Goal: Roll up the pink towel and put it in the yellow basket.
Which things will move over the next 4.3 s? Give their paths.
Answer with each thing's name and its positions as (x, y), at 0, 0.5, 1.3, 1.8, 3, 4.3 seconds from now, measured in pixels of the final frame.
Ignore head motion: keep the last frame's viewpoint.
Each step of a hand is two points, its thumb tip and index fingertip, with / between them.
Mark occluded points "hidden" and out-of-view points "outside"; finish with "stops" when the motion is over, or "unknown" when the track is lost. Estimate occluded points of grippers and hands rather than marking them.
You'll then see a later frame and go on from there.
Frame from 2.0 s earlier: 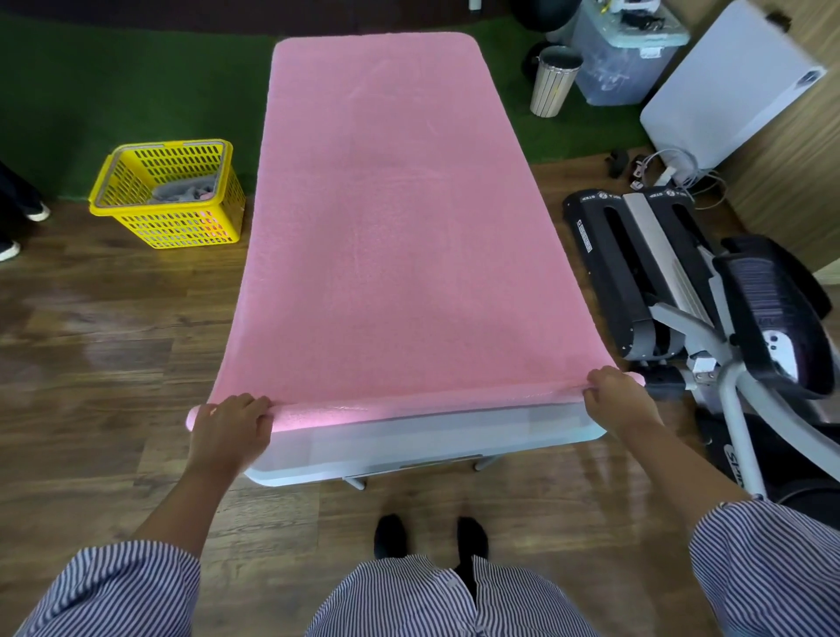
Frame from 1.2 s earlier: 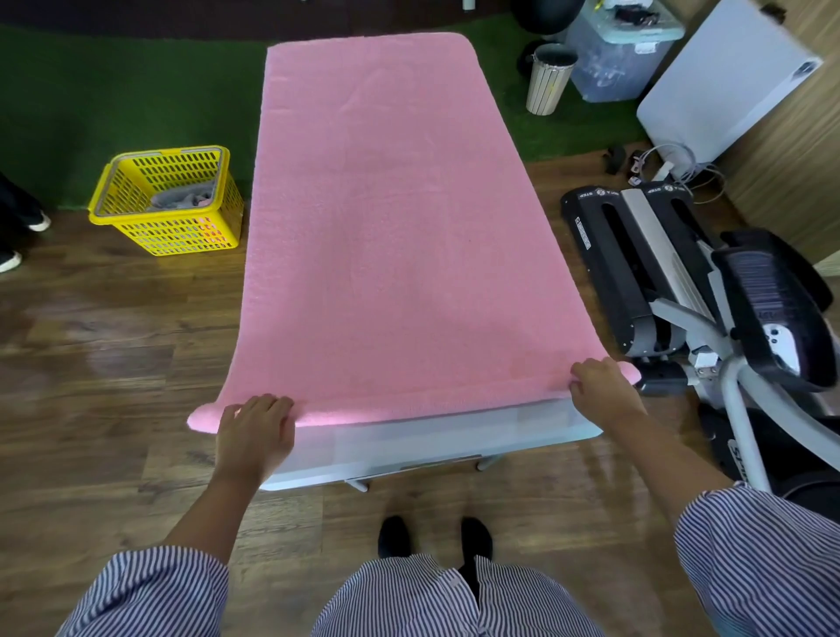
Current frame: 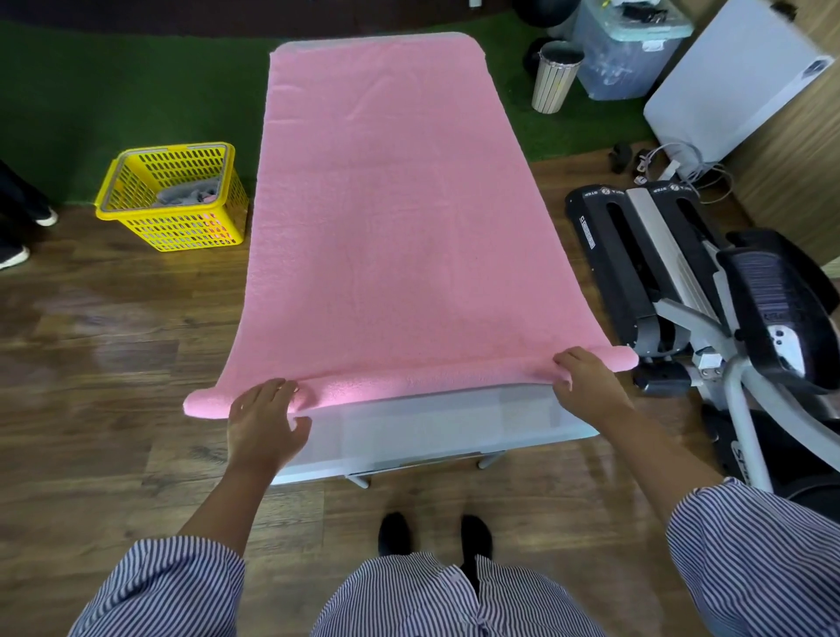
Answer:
large pink towel: (398, 236) (400, 246) (398, 247) (398, 242) (399, 251) (398, 262)
left hand: (293, 423)/(291, 400) (278, 409)/(280, 402) (280, 401)/(280, 391) (291, 408)/(289, 400) (292, 397)/(294, 390) (295, 389)/(299, 385)
right hand: (569, 381)/(557, 363) (565, 376)/(562, 373) (560, 369)/(559, 367) (556, 374)/(557, 368) (563, 359)/(557, 355) (564, 367)/(563, 373)

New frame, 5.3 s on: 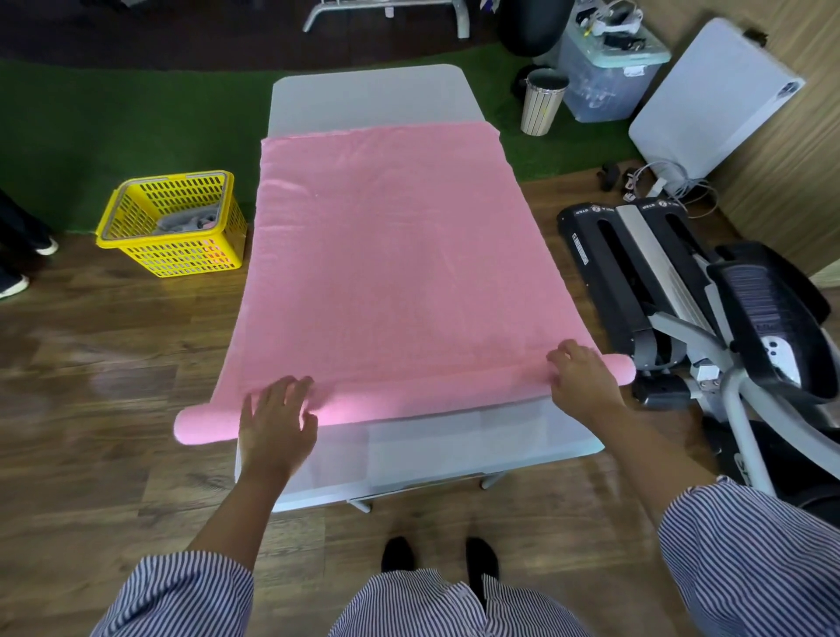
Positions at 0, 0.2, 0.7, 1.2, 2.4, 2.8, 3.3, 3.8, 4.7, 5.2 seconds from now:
large pink towel: (399, 285) (398, 276) (399, 287) (400, 280) (403, 294) (401, 291) (403, 308) (402, 300) (401, 309) (403, 315)
left hand: (302, 418)/(307, 392) (316, 422)/(314, 392) (306, 409)/(309, 389) (317, 412)/(320, 390) (305, 408)/(310, 387) (316, 429)/(320, 404) (316, 413)/(318, 403) (323, 432)/(321, 396) (301, 439)/(292, 417) (309, 417)/(295, 391)

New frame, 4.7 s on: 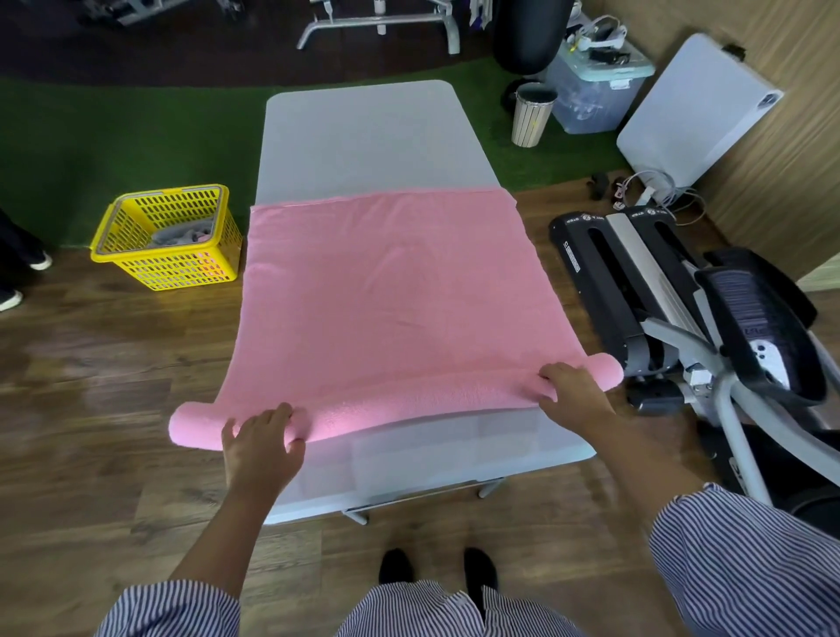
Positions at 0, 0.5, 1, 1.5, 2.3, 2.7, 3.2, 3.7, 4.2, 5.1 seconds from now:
large pink towel: (394, 319) (395, 324) (395, 344) (398, 341) (399, 346) (399, 364) (400, 358) (403, 363) (404, 375) (405, 385)
left hand: (295, 449)/(286, 428) (303, 428)/(289, 401) (285, 445)/(286, 437) (281, 449)/(287, 428) (303, 456)/(309, 420) (305, 450)/(307, 433) (314, 462)/(315, 436) (308, 462)/(297, 428) (287, 452)/(290, 429) (298, 460)/(296, 437)
right hand: (545, 392)/(542, 376) (543, 384)/(540, 371) (551, 394)/(544, 379) (553, 382)/(543, 372) (541, 398)/(526, 373) (531, 401)/(526, 382) (547, 412)/(541, 384) (555, 397)/(549, 376) (560, 397)/(551, 373) (562, 401)/(551, 376)

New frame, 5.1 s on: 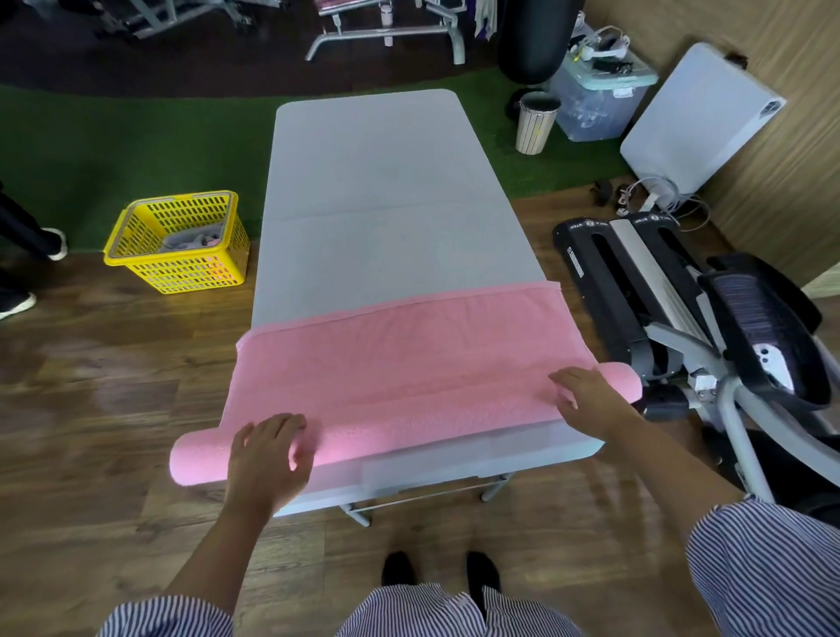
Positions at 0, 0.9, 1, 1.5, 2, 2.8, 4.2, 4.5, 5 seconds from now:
large pink towel: (408, 382) (409, 389) (409, 396) (410, 388) (412, 404) (402, 386) (394, 363) (383, 392) (390, 376)
left hand: (303, 453)/(301, 431) (284, 470)/(282, 443) (278, 468)/(280, 444) (295, 463)/(288, 431) (291, 447)/(298, 424) (312, 435)/(314, 410) (273, 366)/(309, 341) (292, 383)/(326, 354) (356, 386)/(371, 372)
right hand: (562, 399)/(551, 374) (563, 408)/(544, 377) (560, 402)/(543, 380) (555, 404)/(543, 373) (554, 391)/(542, 368) (540, 401)/(535, 372) (455, 323)/(454, 302) (416, 351)/(414, 312) (404, 357)/(386, 325)

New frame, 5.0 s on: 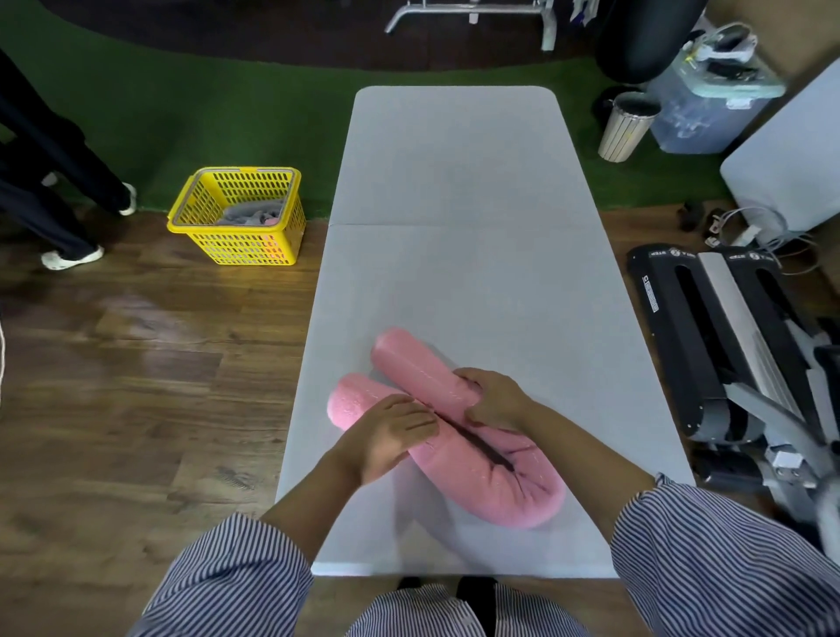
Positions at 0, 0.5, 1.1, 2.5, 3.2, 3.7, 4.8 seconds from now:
large pink towel: (453, 440) (457, 441) (451, 427) (466, 414) (193, 432) (44, 401) (95, 163)
left hand: (413, 446)/(434, 435) (414, 454)/(418, 392) (428, 471)/(410, 400) (418, 442)/(434, 367) (169, 476)/(174, 390) (25, 457)/(36, 372) (72, 211)/(99, 181)
right hand: (472, 420)/(454, 374) (473, 421)/(455, 382) (469, 466)/(502, 375) (502, 439)/(480, 366) (266, 444)/(237, 374) (126, 412)/(102, 343) (124, 198)/(145, 173)

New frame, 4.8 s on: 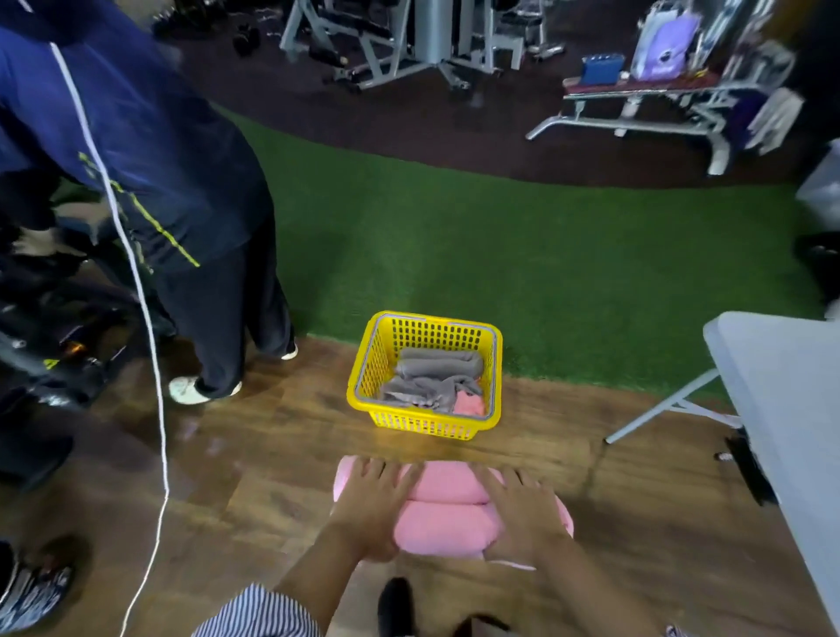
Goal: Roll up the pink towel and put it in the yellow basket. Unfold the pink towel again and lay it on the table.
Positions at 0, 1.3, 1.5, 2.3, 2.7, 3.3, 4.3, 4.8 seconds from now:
large pink towel: (449, 507) (435, 318) (436, 328) stops
crumpled pink towel: (469, 405) (469, 405) (469, 405) (465, 401) (463, 367) (462, 246) (472, 110) (484, 135)
left hand: (382, 564)/(400, 478) (410, 365)/(415, 339) (412, 366)/(417, 341) (452, 400)/(459, 396) (457, 367)/(465, 350) (460, 207)/(459, 209) (473, 49)/(469, 36) outside/(476, 11)
right hand: (485, 570)/(476, 476) (453, 365)/(459, 343) (452, 365)/(458, 340) (456, 423)/(466, 409) (467, 373)/(467, 358) (472, 194)/(481, 201) (529, 21)/(528, 39) (511, 9)/(536, 37)

